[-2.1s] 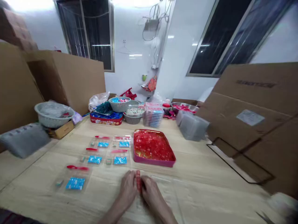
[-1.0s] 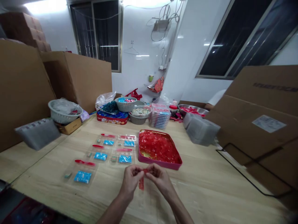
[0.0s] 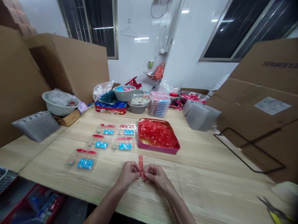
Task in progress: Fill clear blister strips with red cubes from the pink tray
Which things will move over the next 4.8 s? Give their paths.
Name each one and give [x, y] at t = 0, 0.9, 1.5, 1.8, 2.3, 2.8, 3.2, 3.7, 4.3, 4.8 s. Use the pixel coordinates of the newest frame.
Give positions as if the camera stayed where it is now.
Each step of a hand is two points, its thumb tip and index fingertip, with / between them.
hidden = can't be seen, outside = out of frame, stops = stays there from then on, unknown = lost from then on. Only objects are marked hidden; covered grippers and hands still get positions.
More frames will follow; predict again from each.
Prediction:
clear blister strip: [141, 170] [141, 170] [141, 170] [141, 170] [141, 170] [141, 170] [141, 170] [141, 169] [135, 181] [102, 191]
left hand: [140, 175]/[140, 172] [138, 174]/[141, 173] [140, 175]/[143, 175] [140, 162]/[140, 166] [142, 166]/[140, 164] [142, 174]/[139, 170] [142, 178]/[139, 175] [139, 180]/[144, 183] [132, 192]/[136, 196] [90, 199]/[96, 189]

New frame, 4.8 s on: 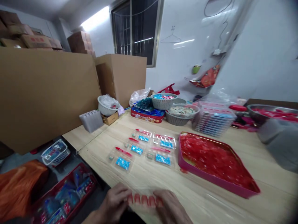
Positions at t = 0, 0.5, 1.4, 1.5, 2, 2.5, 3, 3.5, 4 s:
clear blister strip: [144, 200] [122, 153] [123, 156] stops
clear blister strip: hidden hidden outside outside [184, 212] [206, 218] stops
red cube: [183, 170] [183, 170] [183, 170] [183, 170] [183, 172] [193, 197] [201, 207] [192, 193] [193, 192]
left hand: [129, 201]/[135, 194] [114, 147]/[114, 145] outside/[212, 210] outside outside/[191, 216] [193, 194]/[191, 196] [202, 207]/[197, 203] [185, 186]/[187, 189] [182, 186]/[185, 191]
right hand: [160, 208]/[153, 195] [132, 154]/[134, 153] [222, 209]/[218, 208] [234, 205]/[229, 204] [188, 174]/[184, 174] [196, 200]/[194, 198] [202, 211]/[199, 199] [193, 189]/[196, 192] [203, 181]/[198, 184]

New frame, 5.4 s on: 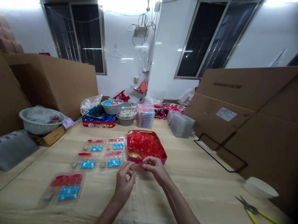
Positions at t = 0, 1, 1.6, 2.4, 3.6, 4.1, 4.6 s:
left hand: [134, 172]/[136, 165] [132, 185]/[131, 183] [131, 185]/[134, 186] [134, 172]/[134, 178] [131, 192]/[133, 196] [126, 190]/[131, 190] [131, 189]/[137, 177]
right hand: [141, 165]/[142, 162] [134, 188]/[137, 184] [141, 187]/[136, 189] [138, 160]/[138, 158] [140, 192]/[137, 193] [138, 184]/[132, 180] [147, 156]/[143, 155]

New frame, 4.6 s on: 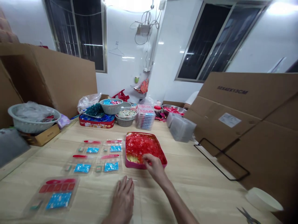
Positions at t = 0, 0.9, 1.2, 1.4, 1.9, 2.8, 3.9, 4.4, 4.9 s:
handful of red cubes: hidden hidden [128, 186] [125, 197] [121, 210] [122, 206] hidden [119, 209] [119, 212]
left hand: [128, 197]/[135, 183] [129, 192]/[129, 181] [125, 171]/[129, 173] [131, 184]/[131, 187] [131, 203]/[131, 200] [131, 209]/[128, 202] [132, 218]/[130, 215] [126, 196]/[127, 200] [132, 219]/[131, 211]
right hand: [146, 161]/[141, 160] [141, 157]/[138, 154] [132, 188]/[126, 180] [131, 200]/[130, 191] [132, 201]/[134, 195] [133, 206]/[137, 202] [132, 210]/[136, 207] [137, 207]/[141, 204] [135, 209]/[139, 206]

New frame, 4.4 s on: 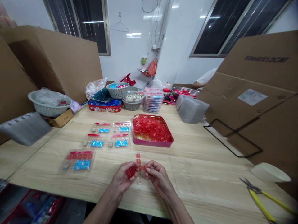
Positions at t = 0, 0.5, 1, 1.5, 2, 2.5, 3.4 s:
left hand: [136, 163]/[137, 166] [142, 177]/[141, 172] [138, 179]/[139, 173] [139, 180]/[138, 173] [139, 174]/[138, 172] [132, 161]/[133, 163] [137, 174]/[138, 176]
right hand: [145, 169]/[149, 168] [144, 171]/[147, 169] [148, 182]/[140, 182] [146, 179]/[143, 181] [142, 179]/[141, 181] [141, 164]/[142, 163] [143, 175]/[144, 173]

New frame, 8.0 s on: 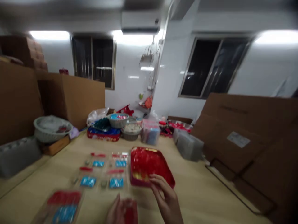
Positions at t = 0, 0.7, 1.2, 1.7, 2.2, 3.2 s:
handful of red cubes: [129, 215] outside outside outside outside hidden
left hand: [122, 192]/[131, 198] [122, 200]/[132, 206] [134, 217]/[133, 214] outside [123, 198]/[134, 207] outside
right hand: [153, 186]/[150, 183] [136, 221]/[133, 217] [137, 220]/[136, 216] outside outside outside

